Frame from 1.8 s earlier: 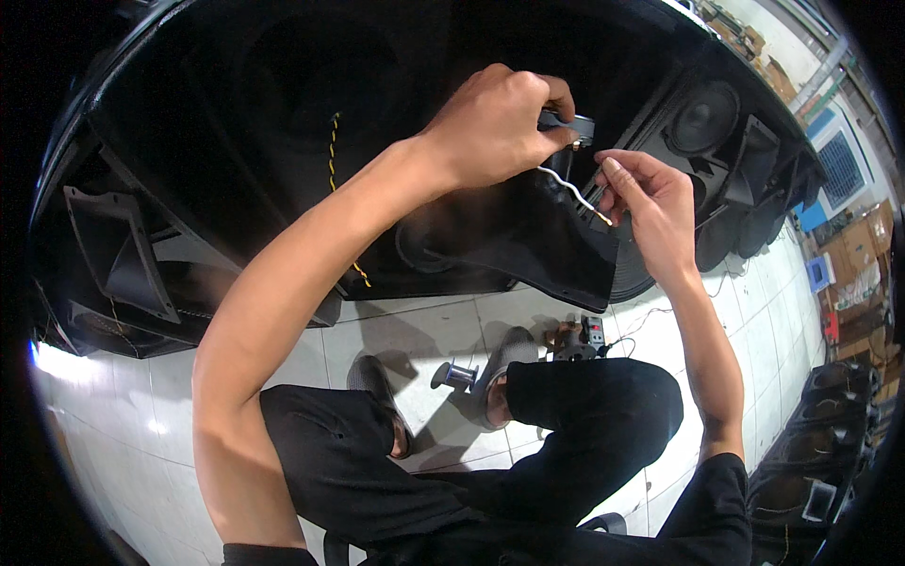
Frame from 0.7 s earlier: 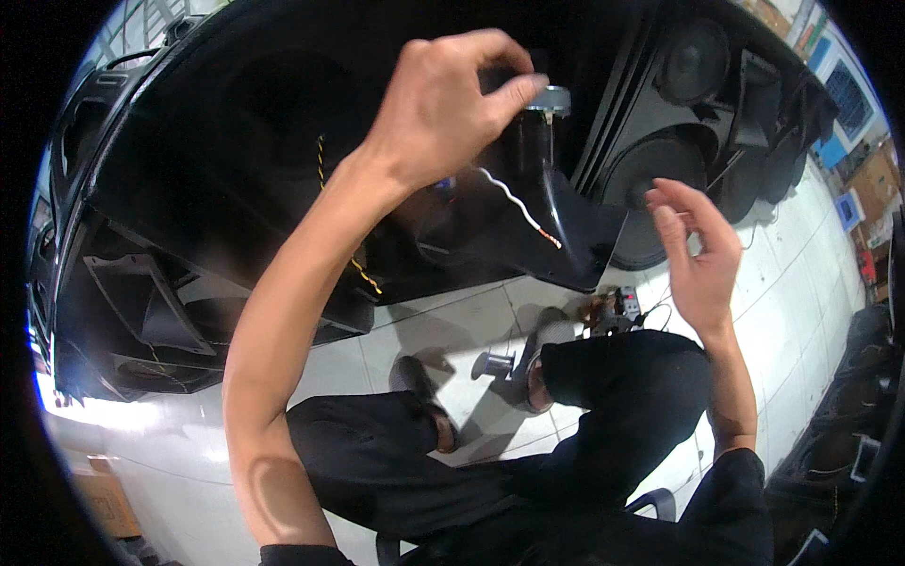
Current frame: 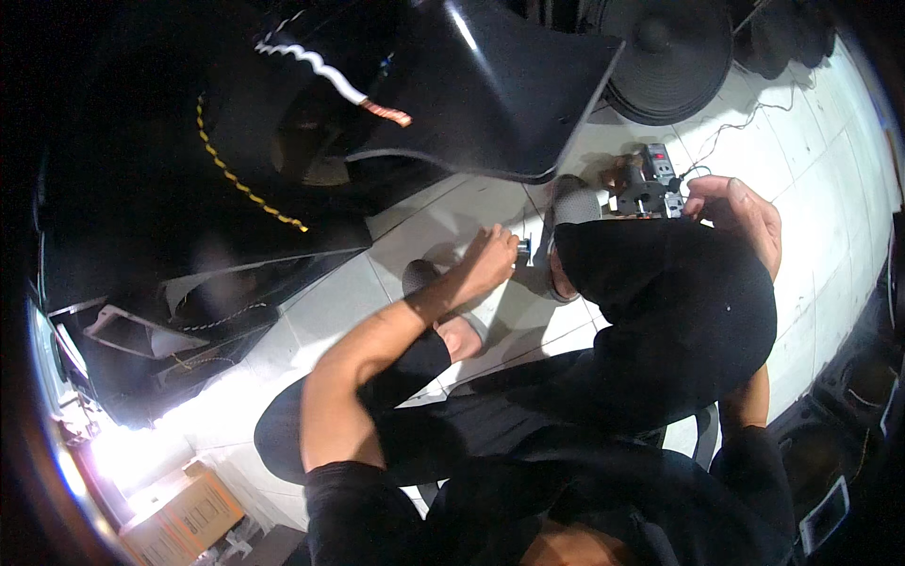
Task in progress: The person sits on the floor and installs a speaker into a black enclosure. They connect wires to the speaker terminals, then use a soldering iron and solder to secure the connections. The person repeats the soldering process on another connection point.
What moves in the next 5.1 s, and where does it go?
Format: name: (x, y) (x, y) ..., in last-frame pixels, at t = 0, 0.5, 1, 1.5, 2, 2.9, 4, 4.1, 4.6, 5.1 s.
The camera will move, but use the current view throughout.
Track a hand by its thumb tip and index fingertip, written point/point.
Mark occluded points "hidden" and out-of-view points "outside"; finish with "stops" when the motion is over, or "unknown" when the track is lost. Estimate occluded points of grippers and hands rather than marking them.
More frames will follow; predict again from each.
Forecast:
blue spool of solder wire: (520, 248) (530, 237) (495, 328) (294, 353) (111, 300) (218, 94) (294, 74) stops
orange-handled soldering iron: hidden hidden hidden (781, 275) (637, 237) (779, 225) (640, 16) (640, 15) (626, 11) (626, 11)
left hand: (509, 267)/(509, 248) (534, 252)/(534, 229) (508, 372)/(511, 285) (183, 360)/(251, 212) (72, 338)/(104, 206) (193, 97)/(224, 49) (293, 87)/(285, 41) (295, 82)/(287, 39) (283, 87)/(280, 42) (290, 90)/(280, 43)
right hand: (739, 185)/(694, 189) (701, 176)/(675, 180) (669, 292)/(652, 226) (780, 148)/(748, 121) (660, 254)/(639, 232) (797, 267)/(790, 230) (700, 60)/(657, 15) (696, 58)/(655, 11) (683, 60)/(647, 7) (679, 67)/(649, 10)

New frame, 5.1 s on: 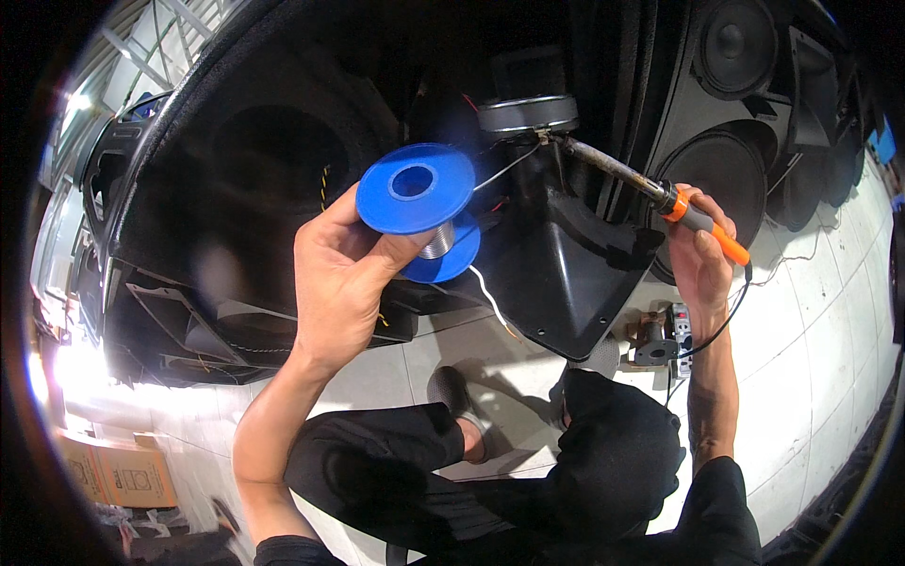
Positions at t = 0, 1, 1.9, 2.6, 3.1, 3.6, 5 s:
blue spool of solder wire: (424, 215) (428, 216) (431, 215) (436, 214) (426, 219) (424, 217) (362, 219)
orange-handled soldering iron: (669, 200) (667, 203) (669, 209) (665, 216) (666, 217) (666, 216) (765, 337)
left hand: (429, 236)/(421, 183) (434, 239)/(427, 188) (442, 240)/(431, 189) (447, 240)/(437, 185) (434, 245)/(421, 183) (433, 244)/(421, 184) (329, 232)/(350, 179)
right hand: (698, 253)/(686, 200) (691, 252)/(681, 204) (679, 268)/(689, 227) (670, 273)/(684, 240) (668, 276)/(684, 240) (668, 276)/(684, 239) (769, 370)/(767, 347)

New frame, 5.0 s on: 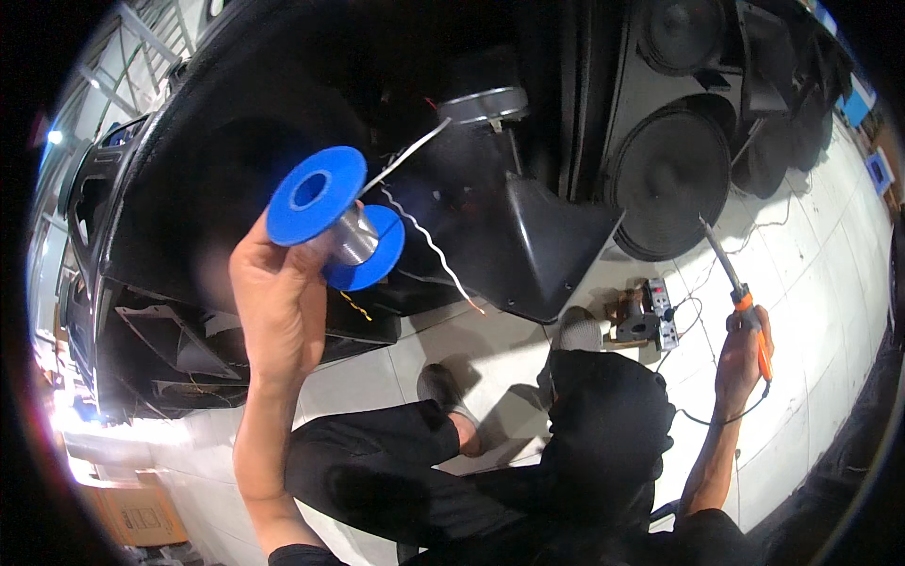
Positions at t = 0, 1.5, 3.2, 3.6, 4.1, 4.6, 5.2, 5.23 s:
blue spool of solder wire: (338, 219) (310, 238) (286, 252) (285, 255) (288, 264) (448, 368) (483, 389) (482, 390)
left hand: (309, 232)/(324, 185) (270, 250)/(292, 205) (226, 268)/(270, 213) (229, 271)/(270, 219) (248, 276)/(283, 233) (444, 379)/(449, 356) (486, 383)/(489, 376) (484, 384)/(487, 377)
right hand: (750, 328)/(745, 307) (653, 370)/(644, 350) unknown

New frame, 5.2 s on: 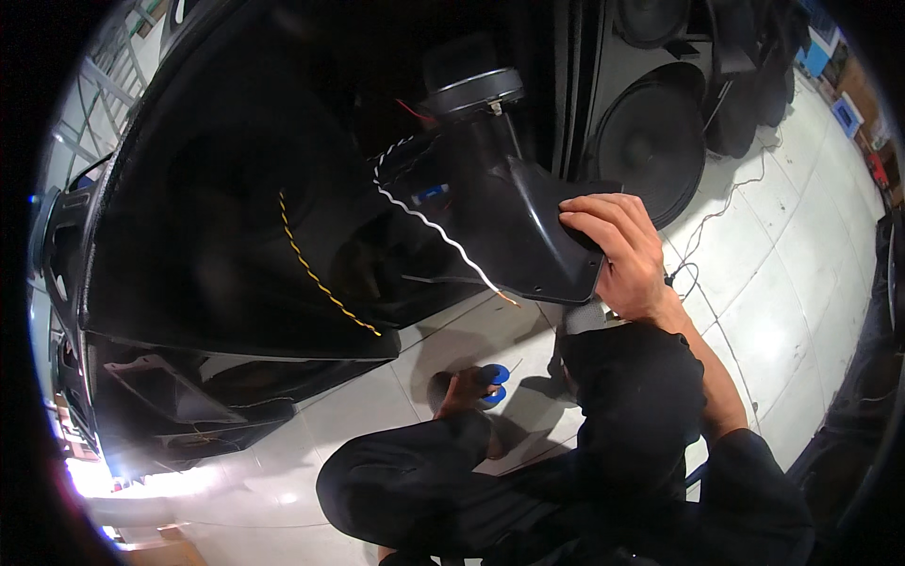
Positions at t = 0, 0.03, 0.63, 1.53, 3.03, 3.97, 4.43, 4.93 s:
black horn speaker with driver: (512, 205) (511, 206) (510, 196) (495, 170) (461, 197) (453, 200) (502, 159) (511, 158)
blue spool of solder wire: (492, 385) (491, 386) (486, 364) stops
white and black twisted wire: (427, 222) (427, 222) (427, 222) (427, 222) (427, 222) (427, 222) (427, 222) (359, 213)
left hand: (494, 378)/(495, 371) (493, 379)/(494, 372) (399, 365)/(405, 346) (425, 285)/(429, 239) (424, 281)/(428, 274) (428, 270)/(437, 271) (448, 262)/(411, 197) (390, 152)/(367, 158)
right hand: (583, 241)/(570, 215) (580, 243)/(570, 217) (578, 236)/(566, 212) (636, 170)/(668, 107) (544, 213)/(531, 209) (511, 245)/(500, 227) (613, 165)/(600, 140) (620, 155)/(606, 135)

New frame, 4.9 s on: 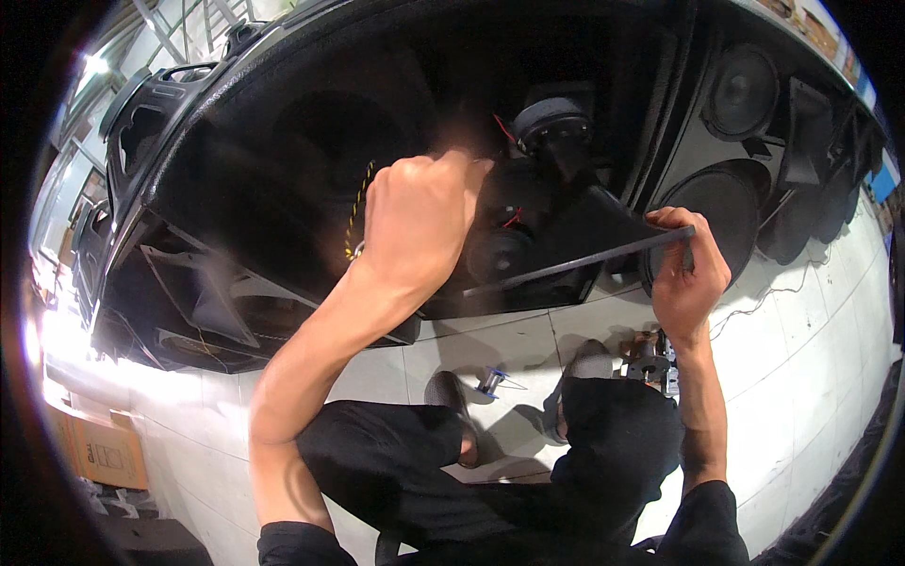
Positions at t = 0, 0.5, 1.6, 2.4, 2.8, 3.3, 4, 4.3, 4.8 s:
black horn speaker with driver: (580, 209) (587, 206) (574, 179) (591, 225) (591, 232) (575, 239) stops
white and black twisted wire: (423, 194) (400, 192) (479, 142) (549, 172) (551, 168) (531, 167) (548, 160) (570, 168) (587, 168)
left hand: (483, 170)/(461, 167) (495, 143)/(487, 144) (505, 183)/(491, 202) (523, 230)/(524, 216) (546, 176)/(545, 194) (531, 169)/(540, 179) (551, 166)/(561, 172) (566, 184)/(568, 154) (563, 170)/(569, 157)
right hand: (671, 235)/(663, 215) (671, 236)/(667, 223) (605, 208)/(592, 188) (564, 310)/(533, 280) (572, 328)/(539, 291) (567, 264)/(568, 228) (585, 194)/(587, 188) (594, 183)/(590, 183) (612, 175)/(602, 186)

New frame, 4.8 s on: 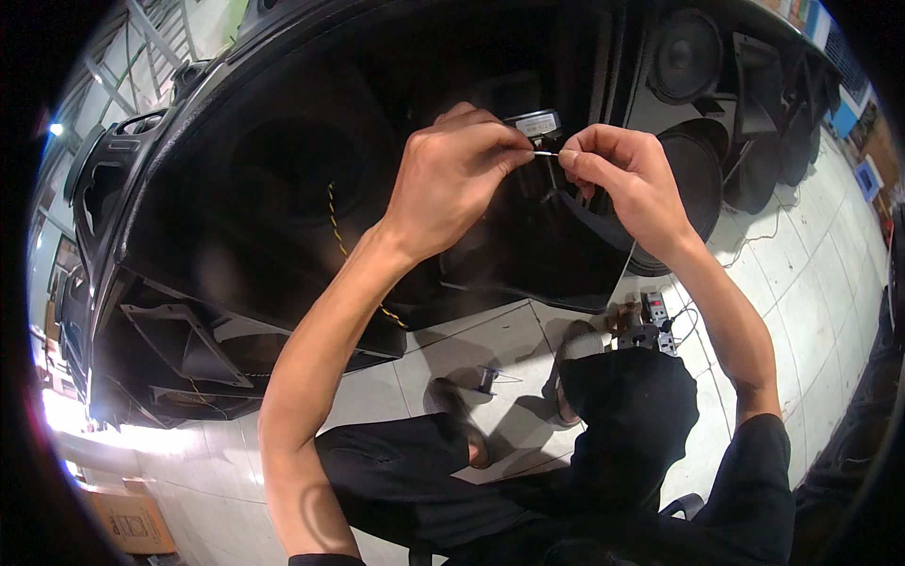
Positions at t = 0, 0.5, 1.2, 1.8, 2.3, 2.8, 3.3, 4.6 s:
white and black twisted wire: (542, 154) (547, 165) (558, 163) (530, 145) (540, 156) (527, 153) (528, 148) hidden
left hand: (518, 160)/(522, 147) (522, 169)/(532, 158) (539, 171)/(545, 161) (509, 154)/(516, 141) (517, 163)/(523, 147) (505, 160)/(508, 144) (508, 154)/(510, 138) (520, 138)/(519, 128)
right hand: (567, 157)/(558, 169) (581, 158)/(588, 187) (586, 161)/(578, 177) (600, 155)/(591, 153) (566, 170)/(562, 162) (553, 157)/(541, 159) (560, 152)/(545, 148) (535, 200)/(537, 194)

